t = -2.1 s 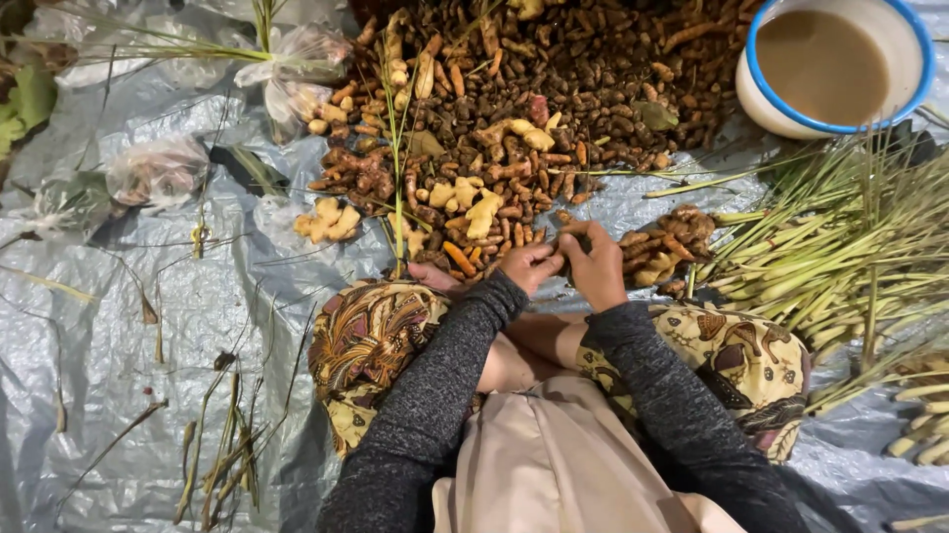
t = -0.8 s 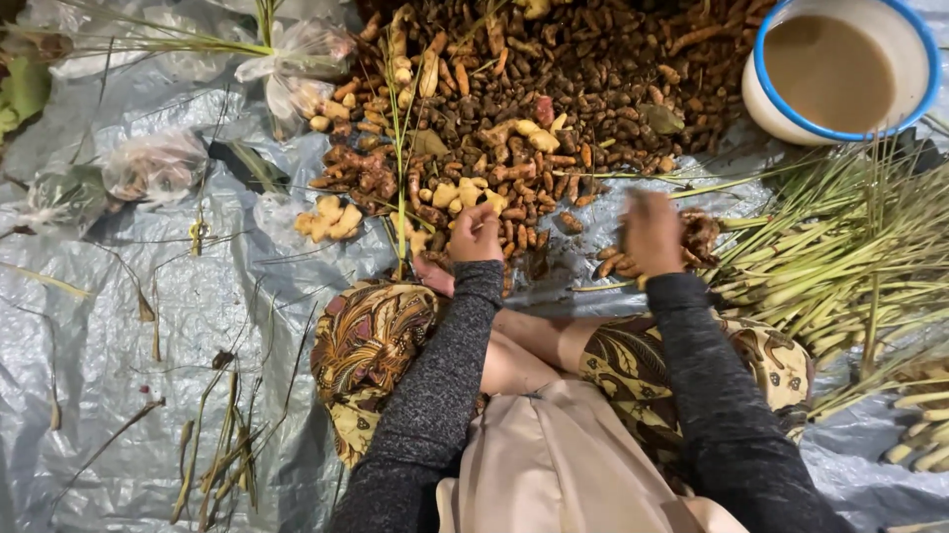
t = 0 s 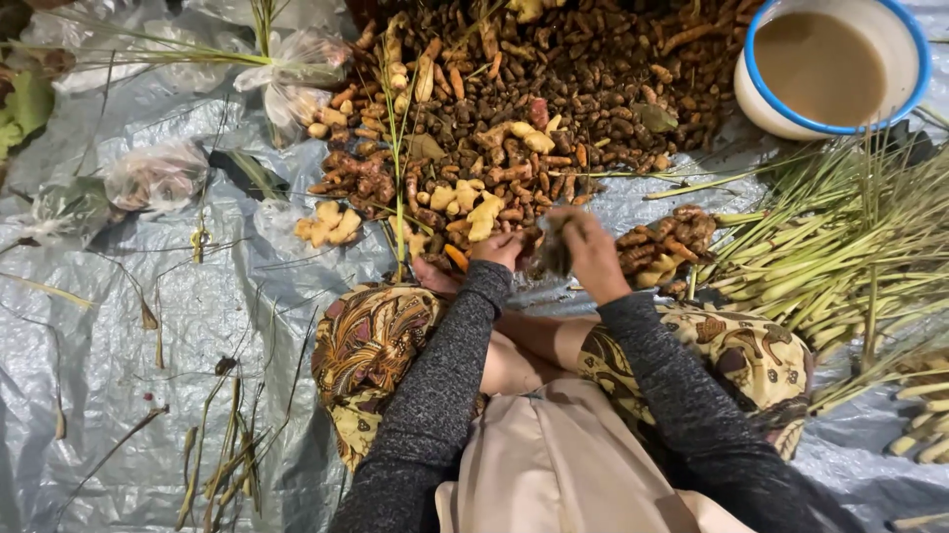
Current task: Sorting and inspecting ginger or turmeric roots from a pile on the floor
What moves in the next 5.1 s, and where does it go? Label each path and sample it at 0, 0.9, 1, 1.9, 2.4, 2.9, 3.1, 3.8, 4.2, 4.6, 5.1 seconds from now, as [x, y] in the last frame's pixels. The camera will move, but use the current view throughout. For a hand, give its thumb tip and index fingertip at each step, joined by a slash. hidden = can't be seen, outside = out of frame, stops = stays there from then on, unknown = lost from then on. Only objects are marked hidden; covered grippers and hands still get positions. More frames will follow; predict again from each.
dark green scrubbing cloth: [553, 244] [544, 243] [546, 250] [554, 239] [552, 237] [555, 240] [561, 243] [572, 245] [556, 239] [559, 244] [577, 235]
stubby orange-brown turmeric root: [522, 241] [522, 248] [525, 253] [539, 259] [539, 258] [535, 255] [546, 263] [559, 258] [536, 252] [534, 239] [545, 247]
left hand: [525, 235]/[518, 234] [546, 251]/[542, 235] [543, 260]/[543, 241] [563, 258]/[558, 248] [561, 267]/[549, 249] [558, 261]/[542, 238] [558, 270]/[550, 247] [565, 260]/[560, 246] [546, 255]/[542, 236] [541, 235]/[537, 216] [542, 223]/[540, 212]
right hand: [567, 227]/[548, 215] [549, 248]/[545, 217] [552, 250]/[549, 231] [562, 238]/[563, 236] [560, 240]/[562, 237] [561, 240]/[566, 226] [568, 237]/[570, 243] [575, 235]/[582, 241] [561, 233]/[562, 242] [562, 231]/[555, 230] [592, 222]/[584, 217]

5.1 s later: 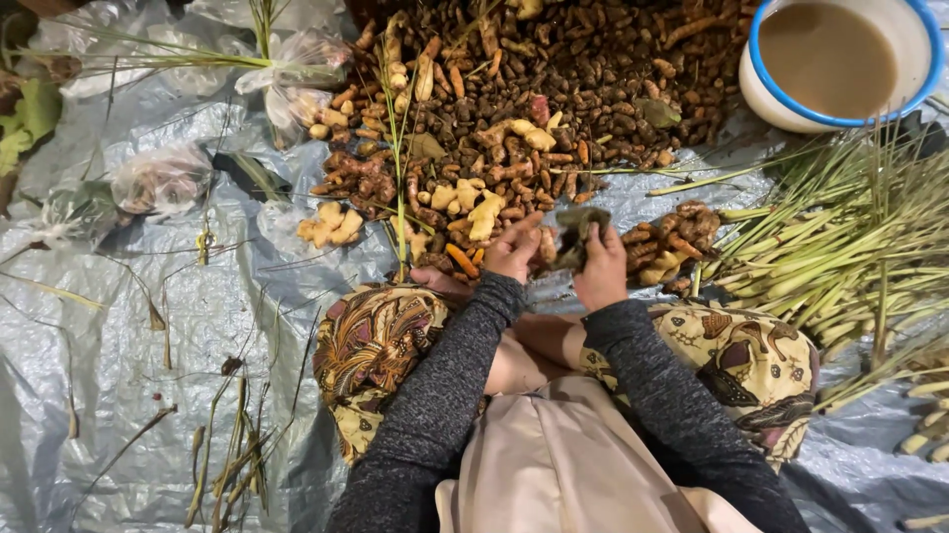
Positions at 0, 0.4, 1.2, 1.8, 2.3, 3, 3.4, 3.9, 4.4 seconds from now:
dark green scrubbing cloth: [577, 234] [569, 234] [592, 242] [589, 237] [560, 239] [642, 220] [687, 211] [671, 198] [643, 209]
stubby orange-brown turmeric root: [546, 246] [557, 255] [563, 249] [558, 242] [537, 246] [588, 225] [621, 211] stops
pale yellow ginger piece: [485, 216] [485, 216] [485, 216] [485, 216] [485, 216] [485, 216] [485, 216] [485, 216] [474, 195]
left hand: [542, 222]/[540, 211] [549, 244]/[553, 253] [567, 247]/[563, 228] [559, 248]/[564, 226] [542, 252]/[539, 239] [524, 233]/[512, 222] [493, 267]/[487, 267] [500, 261]/[494, 238] [486, 237]/[485, 206]
right hand: [592, 221]/[584, 216] [577, 228]/[571, 235] [589, 241]/[598, 223] [589, 269]/[607, 219] [557, 242]/[559, 249] [630, 241]/[654, 230] [673, 225]/[704, 219] [666, 206]/[680, 193] [633, 221]/[642, 204]

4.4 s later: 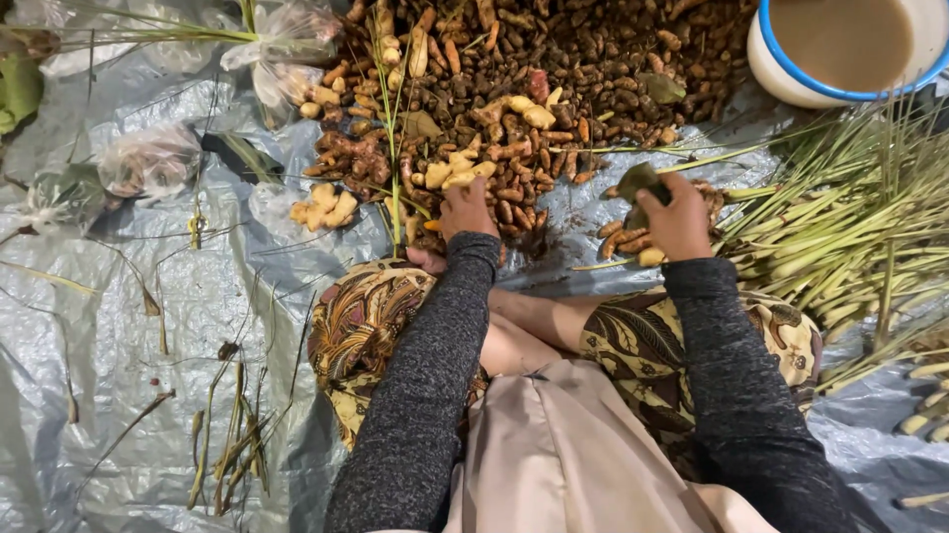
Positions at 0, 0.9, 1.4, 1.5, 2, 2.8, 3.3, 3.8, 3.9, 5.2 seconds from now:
dark green scrubbing cloth: [642, 188] [662, 181] [656, 184] [657, 183] [652, 186] [656, 186] [678, 183] [678, 186] [676, 185] [556, 207]
small turmeric root: hidden hidden hidden hidden hidden hidden hidden hidden [498, 204] [541, 226]
left hand: [482, 220]/[480, 187] [514, 202]/[515, 192] [516, 206]/[515, 184] [509, 203]/[514, 182] [511, 204]/[510, 195] [499, 189]/[495, 190] [560, 227]/[560, 212] [503, 208]/[493, 212] [520, 225]/[510, 225] [556, 226]/[549, 222]
right hand: [632, 200]/[641, 183] [655, 176]/[661, 173] [657, 177]/[663, 173] [657, 178]/[662, 172] [650, 181]/[655, 175] [652, 180]/[658, 175] [678, 172]/[683, 171] [683, 178]/[688, 177] [683, 174]/[686, 175] [563, 220]/[568, 230]

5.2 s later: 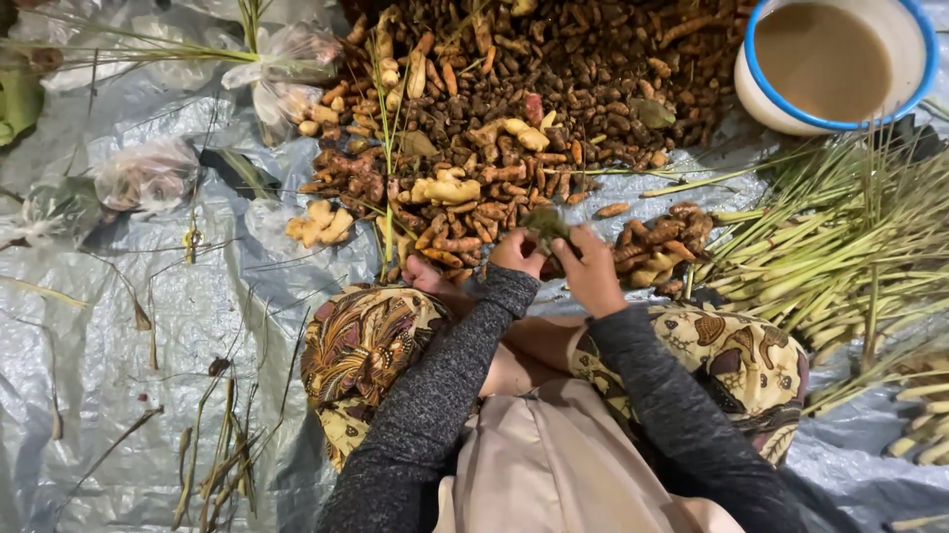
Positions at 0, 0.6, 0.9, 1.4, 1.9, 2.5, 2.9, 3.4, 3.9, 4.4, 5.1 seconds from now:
dark green scrubbing cloth: [546, 227] [573, 241] [550, 241] [582, 240] [573, 249] [637, 217] [606, 259] [622, 220] [551, 234] [556, 239] [578, 255]
small turmeric root: [531, 246] [554, 263] [533, 247] [549, 250] [553, 249] [570, 235] [582, 226] stops
left hand: [546, 244]/[540, 240] [560, 254]/[563, 249] [534, 239]/[536, 238] [567, 248]/[557, 235] [556, 248]/[550, 236] [512, 230]/[507, 227] [481, 215]/[476, 213] [488, 239]/[487, 221] [557, 250]/[552, 246] stops
right hand: [553, 240]/[558, 249] [574, 226]/[570, 242] [550, 249]/[555, 253] [572, 258]/[590, 227] [563, 236]/[565, 250] [617, 231]/[648, 225] [607, 242]/[618, 237] [633, 211]/[638, 209] [553, 237]/[552, 238] [563, 241]/[559, 241] [596, 238]/[588, 245]

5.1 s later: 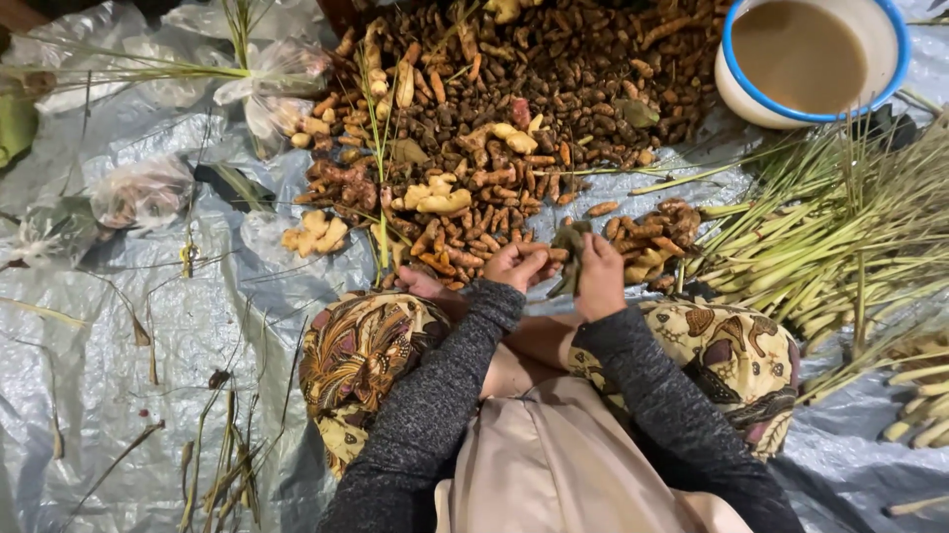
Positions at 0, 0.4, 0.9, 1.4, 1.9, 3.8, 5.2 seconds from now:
dark green scrubbing cloth: [568, 255] [567, 258] [561, 254] [545, 258] [575, 236] hidden [535, 208]
slender orange turmeric root: [549, 255] [545, 261] [535, 254] [518, 247] hidden hidden hidden
left hand: [548, 253]/[546, 247] [551, 261]/[545, 256] [551, 258]/[542, 249] [532, 260]/[527, 241] [542, 252]/[529, 249] [574, 307]/[559, 283] [478, 226]/[474, 210]
right hand: [585, 238]/[578, 246] [564, 236]/[567, 249] [563, 245]/[564, 249] [546, 254]/[547, 249] [559, 227]/[573, 223] [592, 250]/[599, 230] [548, 210]/[536, 189]

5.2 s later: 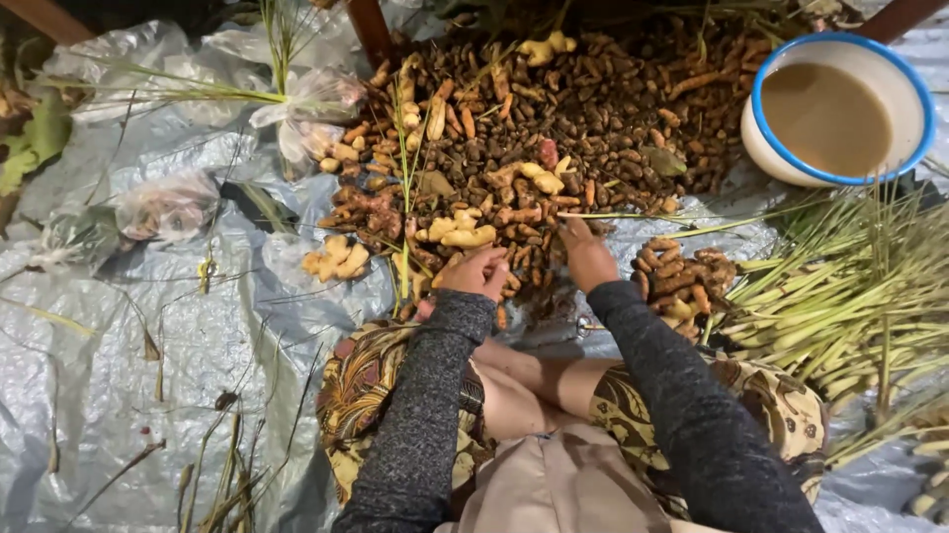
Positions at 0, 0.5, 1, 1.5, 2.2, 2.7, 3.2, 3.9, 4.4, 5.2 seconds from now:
dark green scrubbing cloth: [560, 249] [591, 311] [562, 310] [565, 303] [560, 307] [612, 298] [609, 298] [583, 306] [561, 332] hidden
knobby brown turmeric root: hidden [565, 314] [550, 311] [553, 312] [539, 309] [582, 314] [579, 315] [558, 316] [553, 307] [660, 265]
left hand: [507, 266]/[503, 250] [579, 313]/[575, 308] [567, 313]/[557, 304] [572, 319]/[564, 313] [541, 275]/[550, 287] [586, 314]/[581, 288] [573, 306]/[578, 298] [564, 304]/[561, 301] [558, 291]/[562, 282] [516, 269]/[513, 253]
right hand: [574, 251]/[562, 230] [582, 305]/[577, 289] [566, 310]/[555, 287] [564, 301]/[563, 281] [563, 311]/[554, 281] [613, 273]/[604, 273] [584, 296]/[580, 296] [572, 301]/[577, 295] [560, 326]/[560, 302] [671, 279]/[678, 264]

